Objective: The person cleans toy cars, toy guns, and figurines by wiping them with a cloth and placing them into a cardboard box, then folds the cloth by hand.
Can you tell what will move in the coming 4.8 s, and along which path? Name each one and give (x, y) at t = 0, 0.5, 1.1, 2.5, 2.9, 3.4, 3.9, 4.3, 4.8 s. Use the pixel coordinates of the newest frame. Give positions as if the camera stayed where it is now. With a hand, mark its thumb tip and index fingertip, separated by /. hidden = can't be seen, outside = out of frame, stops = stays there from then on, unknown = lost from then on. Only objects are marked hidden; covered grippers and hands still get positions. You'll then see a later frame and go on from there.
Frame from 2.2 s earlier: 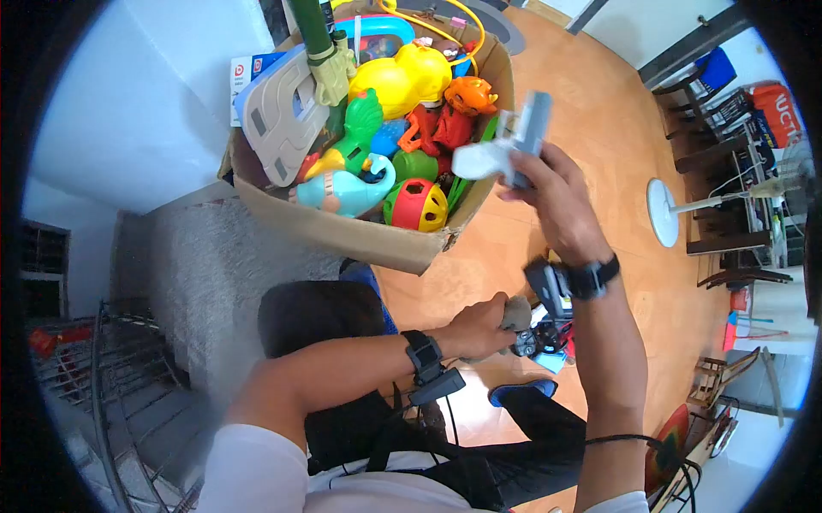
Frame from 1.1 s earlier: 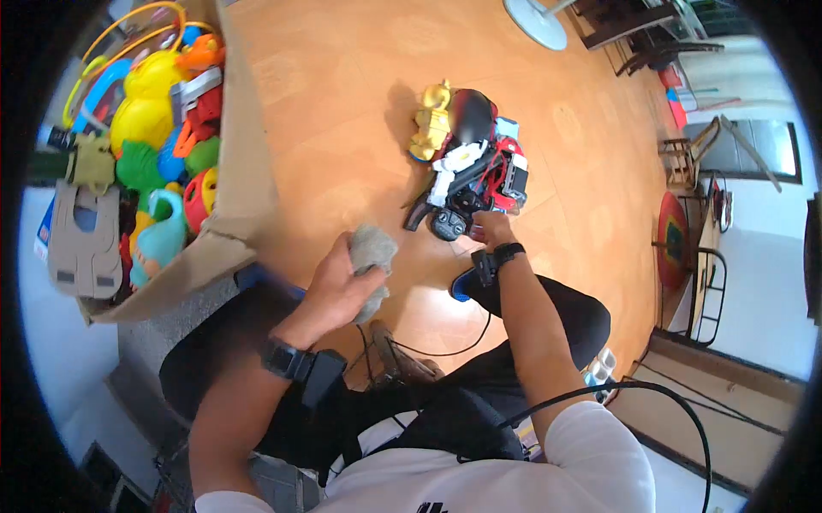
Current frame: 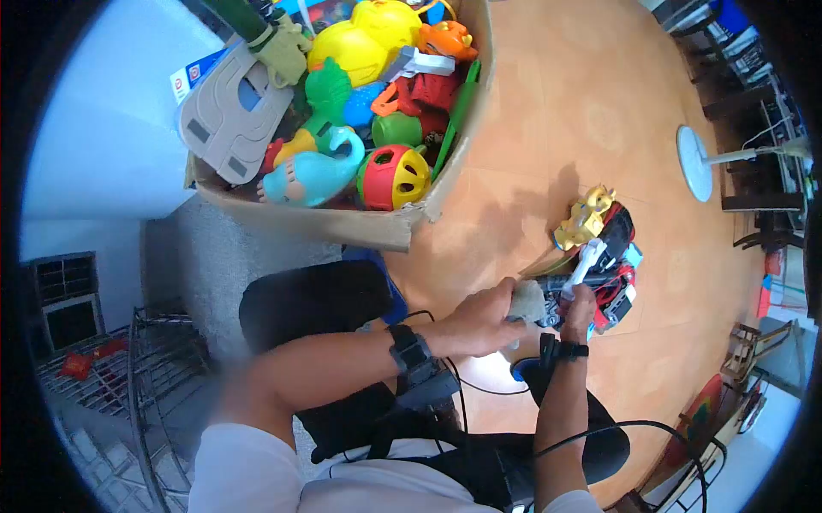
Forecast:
grey cloth: (527, 303) (520, 299) (514, 290) (513, 288) (506, 268) (502, 273) (537, 290) (538, 288) (528, 287)
white and blue toy blaster: (586, 264) (473, 80) (364, 129) (370, 125) (377, 85) (371, 89) stops
black steering wheel remote with red antenna: (578, 304) (578, 304) (578, 304) (578, 304) (578, 304) (578, 304) (571, 307) (577, 305) (598, 169)
left hand: (520, 327)/(512, 295) (512, 332)/(502, 300) (504, 322)/(498, 283) (504, 317)/(498, 282) (495, 298)/(487, 259) (507, 291)/(499, 265) (546, 303)/(544, 280) (535, 306)/(533, 284) (520, 316)/(510, 281)
right hand: (579, 285)/(571, 286) (539, 116)/(505, 131) (366, 119)/(390, 129) (381, 167)/(396, 153) (386, 91)/(395, 56) (595, 196)/(610, 185) (577, 317)/(581, 319) (581, 306)/(586, 308) (631, 212)/(639, 209)

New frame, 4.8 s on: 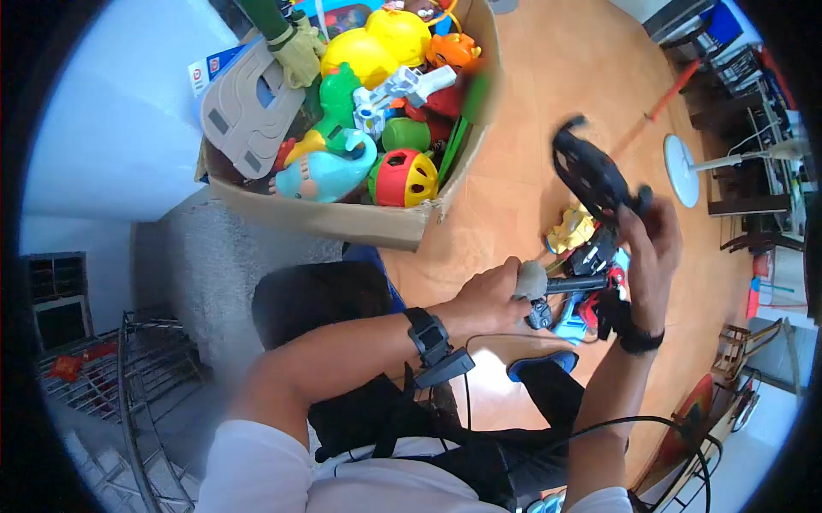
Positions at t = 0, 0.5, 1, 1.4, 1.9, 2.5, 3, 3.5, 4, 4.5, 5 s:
grey cloth: (532, 281) (523, 281) (523, 283) (535, 292) (532, 294) (525, 283) (531, 285) (519, 275) (509, 268) (515, 274) (530, 294)
black steering wheel remote with red antenna: (593, 173) (392, 132) stops
small black remote controller: (539, 313) (539, 313) (539, 313) (539, 313) (525, 307) (526, 308) (524, 322) (583, 217) (338, 137) stops
left hand: (525, 307)/(514, 276) (522, 305)/(512, 274) (519, 305)/(513, 282) (542, 303)/(536, 284) (538, 306)/(534, 288) (525, 304)/(513, 280) (529, 304)/(517, 279) (513, 301)/(502, 270) (517, 295)/(502, 269) (511, 291)/(506, 265) (537, 307)/(529, 288)
right hand: (625, 207)/(632, 205) (454, 118)/(469, 106) (578, 291)/(581, 294) (540, 320)/(547, 328) (532, 309)/(541, 318) (511, 315)/(533, 315) (514, 322)/(527, 329) (572, 228)/(592, 238) (397, 96)/(424, 80) (568, 275)/(573, 275) (533, 310)/(538, 313)

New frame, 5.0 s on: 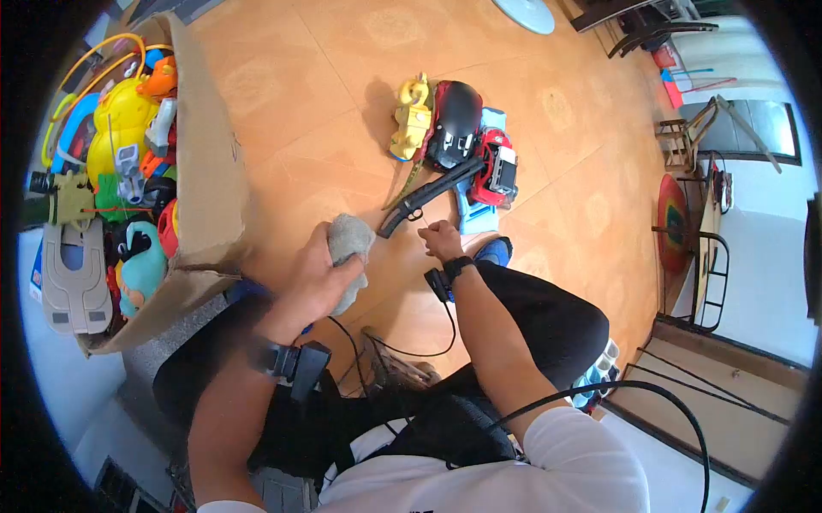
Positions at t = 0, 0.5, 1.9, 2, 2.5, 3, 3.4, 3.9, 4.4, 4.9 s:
grey cloth: (349, 248) (348, 238) hidden hidden hidden (284, 249) (339, 248) (370, 239) (361, 241) (339, 242)
long black toy shotgun: (429, 192) (425, 195) (107, 175) (108, 186) (114, 219) stops
left hand: (362, 258)/(349, 240) (358, 255)/(342, 235) (325, 273)/(318, 252) (317, 272)/(314, 249) (308, 276)/(307, 252) (300, 270)/(283, 244) (351, 259)/(338, 239) (380, 247)/(369, 229) (373, 252)/(359, 232) (346, 265)/(325, 248)
right hand: (417, 231)/(428, 229) (406, 213)/(409, 220) (68, 253)/(80, 246) (70, 254)/(82, 247) (73, 285)/(83, 258) (262, 240)/(264, 227) (435, 253)/(436, 259) (484, 199)/(504, 197) (416, 186)/(433, 183) (408, 171)/(410, 173)

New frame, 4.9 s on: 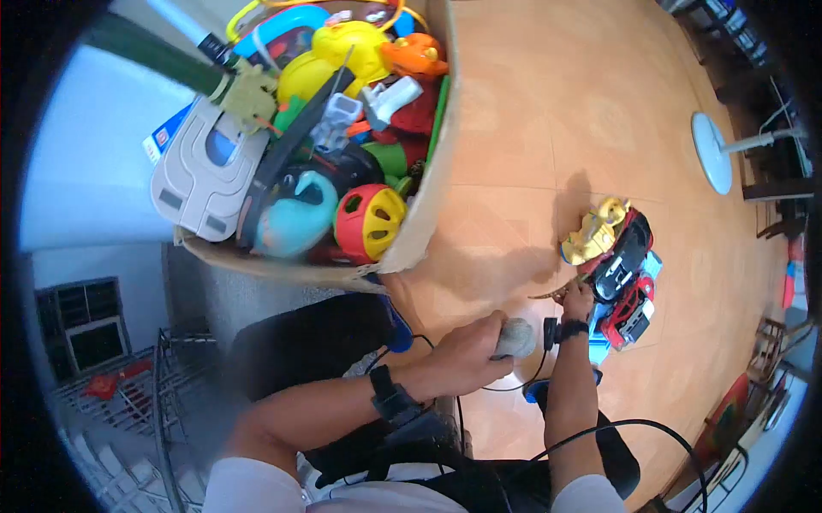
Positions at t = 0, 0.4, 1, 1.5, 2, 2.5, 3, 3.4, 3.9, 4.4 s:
grey cloth: (515, 337) (504, 341) (481, 344) (477, 347) (474, 351) (471, 354) (476, 352) stops
red and gold toy bow: (598, 256) (626, 251) (449, 227) (400, 174) (378, 114) (398, 123) (381, 134) (379, 60) (422, 58) (428, 75)
left hand: (511, 361)/(499, 333) (495, 366)/(487, 331) (468, 371)/(463, 335) (476, 369)/(478, 336) (475, 366)/(469, 326) (464, 382)/(459, 343) (473, 376)/(470, 339) (468, 377)/(463, 342) (470, 375)/(471, 339) (475, 377)/(472, 342)
right hand: (569, 278)/(570, 281) (591, 301)/(593, 306) (429, 360)/(439, 320) (353, 240)/(370, 224) (334, 158)/(352, 145) (364, 174)/(380, 158) (309, 219)/(331, 180) (267, 168)/(308, 121) (399, 96)/(416, 86) (402, 129)/(421, 120)

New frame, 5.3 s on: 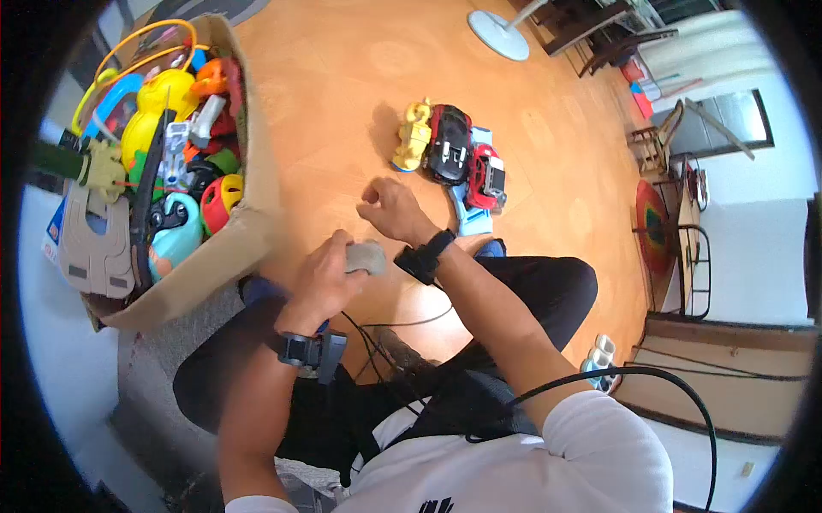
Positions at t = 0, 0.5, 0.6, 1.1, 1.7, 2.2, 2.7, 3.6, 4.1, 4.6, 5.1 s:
grey cloth: (365, 258) (391, 236) (395, 233) (397, 225) (342, 204) (340, 209) (340, 205) (387, 217) (387, 214) (385, 213) (361, 214)
white toy SUV with black roof: (493, 177) (498, 176) (497, 176) (491, 177) (266, 113) (219, 141) (225, 161) stops
red toy race car: (482, 176) (482, 176) (482, 176) (482, 176) (482, 176) (482, 176) (482, 176) (489, 170) (486, 170) (479, 169) (244, 114)
left hand: (362, 270)/(349, 243) (392, 250)/(378, 229) (398, 246)/(385, 226) (401, 238)/(387, 217) (356, 220)/(340, 210) (361, 216)/(344, 222) (352, 221)/(338, 198) (397, 221)/(386, 210) (398, 222)/(384, 214) (395, 227)/(373, 218) (371, 240)/(355, 215)
right hand: (363, 207)/(371, 197) (473, 199)/(485, 199) (483, 192)/(498, 195) (484, 186)/(493, 192) (271, 118)/(291, 122) (188, 141)/(221, 118) (302, 120)/(310, 124) (474, 194)/(500, 197) (471, 189)/(494, 196) (471, 178)/(473, 183) (259, 142)/(289, 141)

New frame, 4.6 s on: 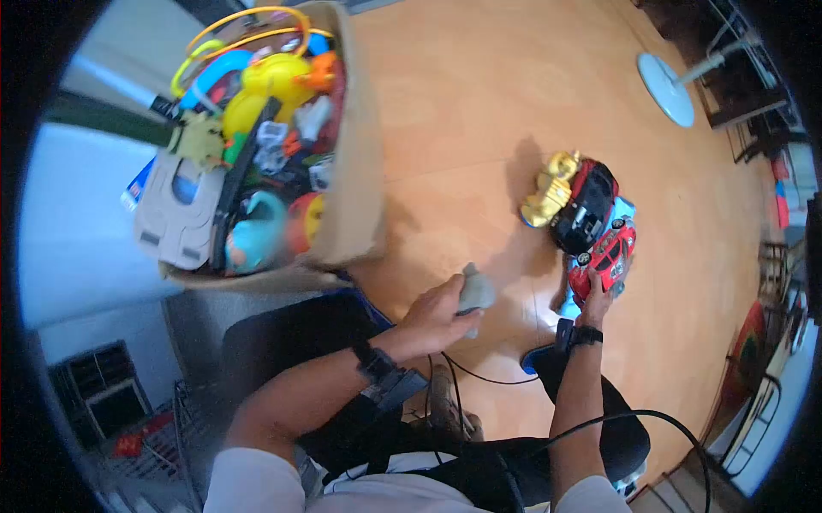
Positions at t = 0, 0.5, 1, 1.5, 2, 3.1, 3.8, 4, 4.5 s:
grey cloth: (477, 292) (449, 286) (437, 290) (421, 296) hidden hidden (468, 308) (461, 314) (397, 294)
red toy race car: (605, 260) (312, 170) (266, 126) (273, 163) (278, 147) (307, 149) stops
left hand: (479, 314)/(463, 291) (449, 318)/(444, 282) (441, 322)/(434, 282) (419, 329)/(412, 286) (441, 321)/(435, 296) (437, 332)/(433, 310) (473, 326)/(464, 296) (462, 338)/(452, 296) (399, 315)/(388, 281)
right hand: (593, 268)/(593, 270) (305, 237)/(365, 214) (257, 193)/(295, 138) (245, 215)/(282, 149) (257, 196)/(281, 148) (361, 242)/(390, 220) (510, 342)/(527, 335) (507, 349)/(525, 339) (469, 311)/(489, 299)

